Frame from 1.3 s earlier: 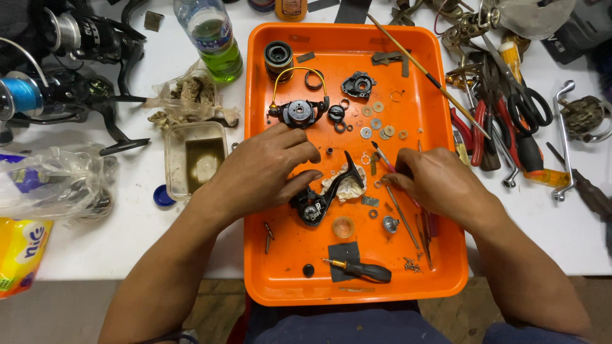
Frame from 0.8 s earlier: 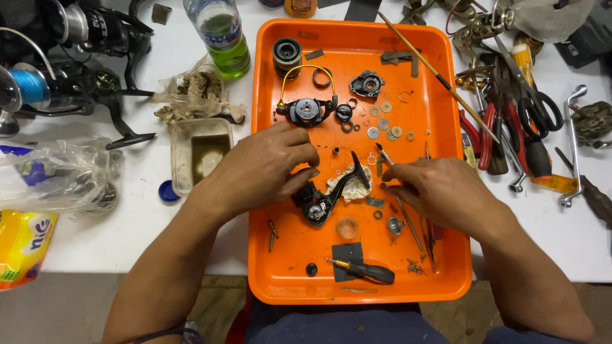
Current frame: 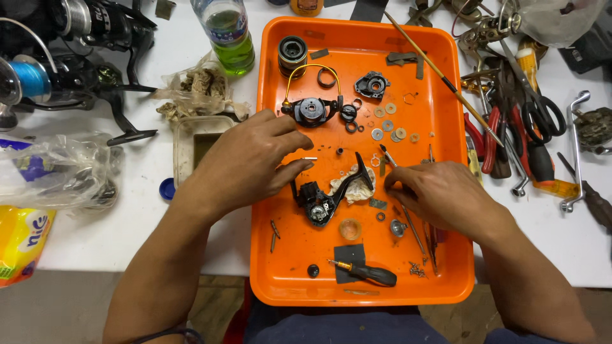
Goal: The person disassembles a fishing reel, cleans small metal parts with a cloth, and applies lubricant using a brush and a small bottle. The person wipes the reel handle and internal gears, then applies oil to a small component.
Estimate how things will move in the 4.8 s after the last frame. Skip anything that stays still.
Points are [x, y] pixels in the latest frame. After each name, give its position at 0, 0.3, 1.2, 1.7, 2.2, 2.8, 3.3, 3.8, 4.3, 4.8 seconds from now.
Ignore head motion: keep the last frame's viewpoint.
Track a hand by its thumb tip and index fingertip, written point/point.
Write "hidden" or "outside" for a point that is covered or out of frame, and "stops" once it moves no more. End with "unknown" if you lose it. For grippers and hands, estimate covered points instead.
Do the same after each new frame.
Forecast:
orange oil bottle with black nozzle: [307, 6] [307, 6] [307, 6] [307, 6] [307, 6] [307, 6] [307, 6] [307, 6] [307, 6] outside
small round metal bushing: [339, 151] [339, 151] hidden hidden hidden [380, 207] [374, 206] [361, 190] [333, 154] [309, 146]
left hand: [307, 162]/[307, 151] [334, 171]/[333, 162] [361, 196]/[364, 184] [358, 186]/[357, 175] [357, 190]/[357, 179] [377, 206]/[385, 199] [369, 207]/[379, 193] [358, 197]/[369, 181] [325, 163]/[337, 150] [301, 156]/[316, 140]
right hand: [397, 193]/[393, 183] [387, 187]/[386, 179] [386, 227]/[385, 196] [422, 245]/[410, 202] [439, 246]/[409, 200] [384, 213]/[379, 201] [379, 206]/[375, 197] [366, 190]/[363, 184] [370, 59]/[366, 39] outside

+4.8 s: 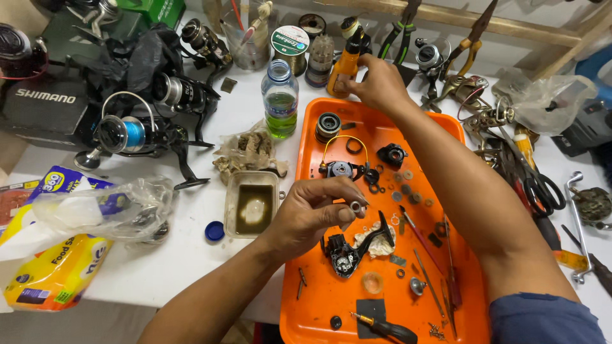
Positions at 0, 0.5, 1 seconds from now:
orange oil bottle with black nozzle: [345, 69] [393, 66] [451, 184]
small round metal bushing: [356, 206] [367, 218] [386, 236]
left hand: [350, 214]/[361, 202] [361, 223]/[370, 214] [380, 240]/[387, 237]
right hand: [345, 82]/[354, 65] [373, 78]/[403, 64] [454, 183]/[453, 167]

